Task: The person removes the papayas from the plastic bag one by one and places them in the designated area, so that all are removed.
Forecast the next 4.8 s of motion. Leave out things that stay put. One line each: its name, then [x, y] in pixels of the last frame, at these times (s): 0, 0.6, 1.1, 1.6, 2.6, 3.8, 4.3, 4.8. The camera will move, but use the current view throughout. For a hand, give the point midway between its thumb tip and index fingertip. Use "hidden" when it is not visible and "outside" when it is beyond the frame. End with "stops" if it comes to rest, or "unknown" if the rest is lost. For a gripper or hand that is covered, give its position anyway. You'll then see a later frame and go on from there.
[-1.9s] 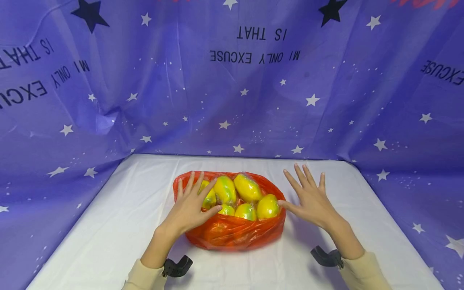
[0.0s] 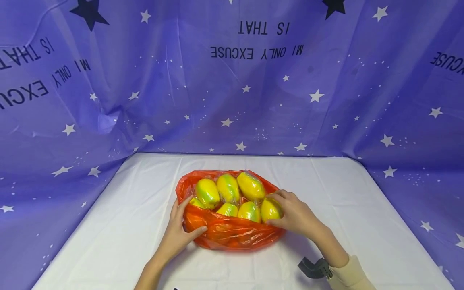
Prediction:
plastic-wrapped yellow papaya: [271, 209] [270, 211] [272, 212] [272, 210] [276, 205] [299, 183] [300, 184] [298, 187]
right hand: [265, 211] [264, 212] [265, 212] [267, 210] [277, 204] [304, 183] [305, 184] [302, 187]

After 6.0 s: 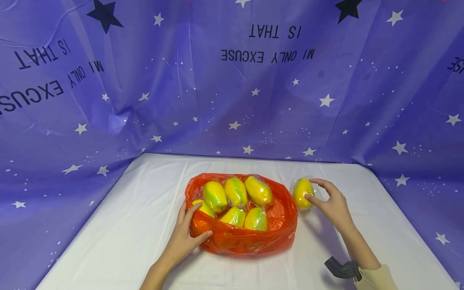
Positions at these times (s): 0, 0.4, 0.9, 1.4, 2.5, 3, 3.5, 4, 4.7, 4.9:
plastic-wrapped yellow papaya: [256, 220] [256, 220] [256, 220] [256, 220] [256, 222] [256, 223] [258, 222] [262, 215] [264, 210] [267, 206]
right hand: [308, 190] [293, 193] [271, 203] [264, 217] [253, 221] [252, 223] [254, 224] [258, 217] [262, 211] [265, 209]

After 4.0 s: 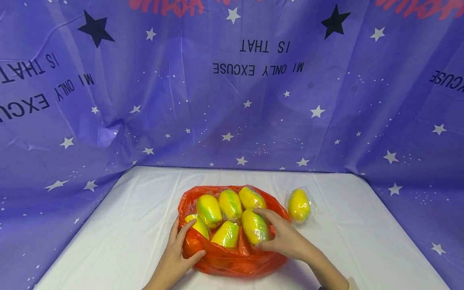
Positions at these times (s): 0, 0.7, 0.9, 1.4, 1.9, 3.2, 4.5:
plastic-wrapped yellow papaya: [256, 228] [259, 222] [262, 218] [270, 211] [278, 203] [316, 194] [327, 206]
right hand: [253, 230] [256, 224] [260, 221] [268, 214] [276, 207] [315, 194] [327, 205]

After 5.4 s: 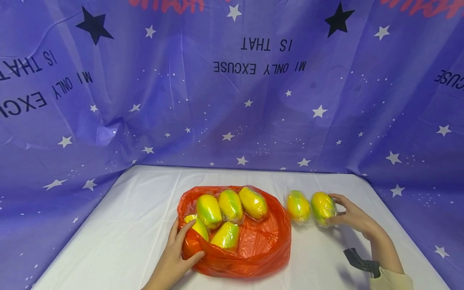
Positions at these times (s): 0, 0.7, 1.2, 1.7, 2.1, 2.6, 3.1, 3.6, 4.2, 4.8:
right hand: [327, 208] [325, 207] [324, 204] [315, 205] [305, 206] [283, 204] [266, 201] [256, 201] [251, 203] [251, 203]

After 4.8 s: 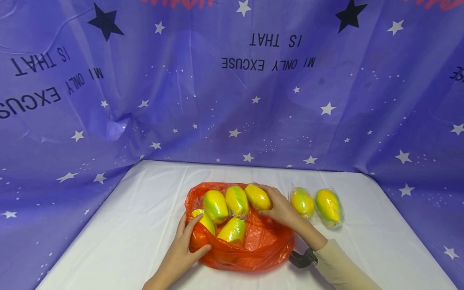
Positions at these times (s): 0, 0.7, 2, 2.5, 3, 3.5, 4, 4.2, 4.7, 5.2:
plastic-wrapped yellow papaya: [258, 197] [260, 195] [284, 199] [298, 199] [321, 199] [343, 201] [354, 199] [357, 200] [358, 204] [358, 207]
right hand: [257, 199] [261, 199] [285, 201] [299, 201] [324, 200] [346, 202] [358, 200] [360, 201] [363, 204] [362, 206]

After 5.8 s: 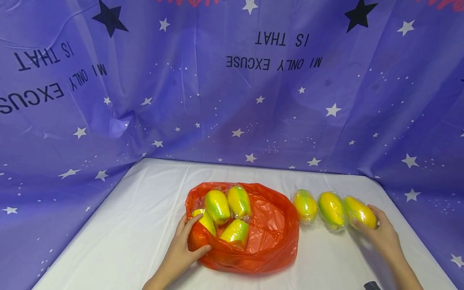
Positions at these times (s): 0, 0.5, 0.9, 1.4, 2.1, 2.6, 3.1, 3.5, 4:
right hand: [364, 213] [361, 213] [361, 213] [361, 211] [344, 206] [301, 198] [270, 195] [252, 195] [238, 196]

